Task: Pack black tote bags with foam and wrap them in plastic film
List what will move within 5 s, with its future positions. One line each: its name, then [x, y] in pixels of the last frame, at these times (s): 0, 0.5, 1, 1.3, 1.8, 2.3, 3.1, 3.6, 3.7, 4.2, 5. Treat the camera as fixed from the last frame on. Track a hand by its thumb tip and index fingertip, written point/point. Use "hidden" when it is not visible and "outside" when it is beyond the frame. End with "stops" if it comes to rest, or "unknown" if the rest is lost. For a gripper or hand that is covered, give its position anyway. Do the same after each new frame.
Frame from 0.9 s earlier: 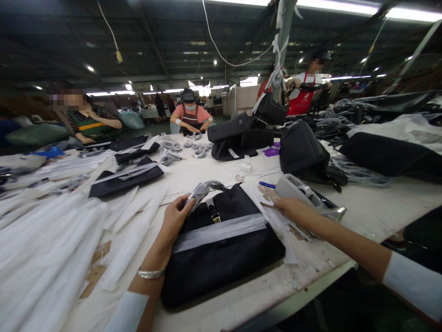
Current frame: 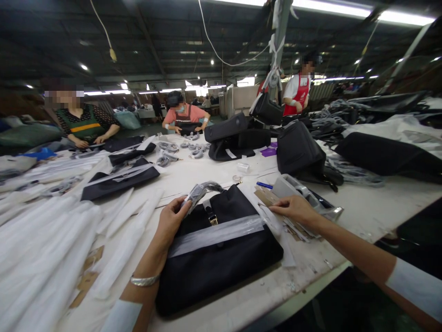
white and brown paper strip: hidden [266, 211] [252, 177] [211, 203] [194, 198] [189, 195] [193, 203] stops
left hand: [191, 202]/[190, 198] [191, 202]/[190, 198] [186, 200]/[189, 197] [183, 199]/[186, 197] [185, 199]/[187, 196] [192, 202]/[192, 198] [193, 204]/[183, 191] [183, 199]/[185, 196] [182, 198]/[185, 196] [189, 203]/[190, 199] [187, 203]/[190, 198]
right hand: [269, 208]/[273, 211] [273, 213]/[276, 215] [263, 179]/[259, 178] [217, 198]/[215, 199] [192, 199]/[193, 201] [194, 203]/[193, 200] [193, 199]/[191, 202] [199, 196]/[196, 194] [199, 196]/[195, 194] [191, 205]/[192, 199] [193, 203]/[194, 199]

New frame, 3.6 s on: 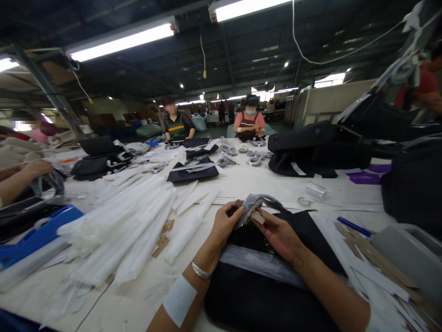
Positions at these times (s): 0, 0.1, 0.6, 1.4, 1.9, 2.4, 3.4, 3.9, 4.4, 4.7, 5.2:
coiled plastic-wrapped bag strap: [251, 205] [250, 204] [255, 207] [255, 207] [260, 208] [261, 206] [249, 206] [251, 206] [252, 206] [251, 205] [249, 203]
white and brown paper strip: [254, 215] [254, 214] [251, 218] [251, 216] [254, 214] [255, 212] [248, 210] [249, 210] [250, 210] [249, 210] [247, 208]
piece of clear tape: hidden hidden hidden hidden hidden hidden hidden hidden outside [363, 269] [247, 212]
left hand: [245, 208]/[246, 206] [244, 208]/[245, 205] [249, 215]/[250, 210] [247, 214]/[251, 209] [251, 218]/[256, 207] [252, 219]/[255, 205] [250, 216]/[242, 207] [249, 216]/[242, 207] [250, 215]/[242, 207] [249, 215]/[243, 207] [246, 214]/[242, 206]
right hand: [263, 211]/[258, 208] [262, 211]/[257, 208] [253, 218]/[251, 210] [253, 215]/[252, 211] [255, 216]/[256, 213] [257, 214]/[256, 209] outside outside outside [371, 273]/[359, 270] [248, 213]/[250, 217]

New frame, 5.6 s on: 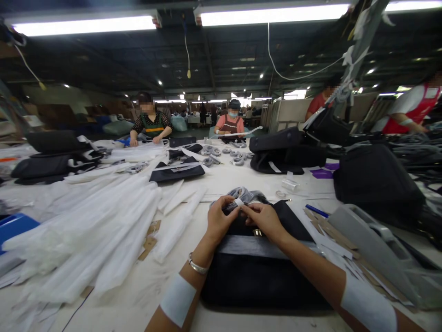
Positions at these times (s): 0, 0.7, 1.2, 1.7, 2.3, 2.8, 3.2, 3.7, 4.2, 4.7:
black tote bag: [262, 259] [262, 259] [262, 259] [262, 259] [264, 257] [261, 252] [260, 258] [270, 254] [269, 243] [269, 243]
coiled plastic-wrapped bag strap: [240, 196] [238, 197] [240, 198] [237, 188] [239, 191] [239, 191] [245, 189] stops
white and brown paper strip: [239, 202] [237, 202] [235, 203] [239, 188] hidden hidden hidden hidden hidden hidden
left hand: [238, 207]/[234, 200] [237, 206]/[232, 200] [237, 207]/[235, 202] [220, 196]/[220, 191] [219, 237]/[212, 221] [208, 247]/[205, 234] [194, 274]/[189, 262] [208, 267]/[206, 261] [195, 235]/[194, 229] [155, 224]/[156, 225]
right hand: [240, 206]/[241, 209] [240, 208]/[240, 205] [237, 198]/[237, 197] [243, 186]/[240, 194] [235, 189]/[232, 194] [238, 188]/[233, 187] [310, 222]/[307, 225] [328, 257]/[319, 254] unknown

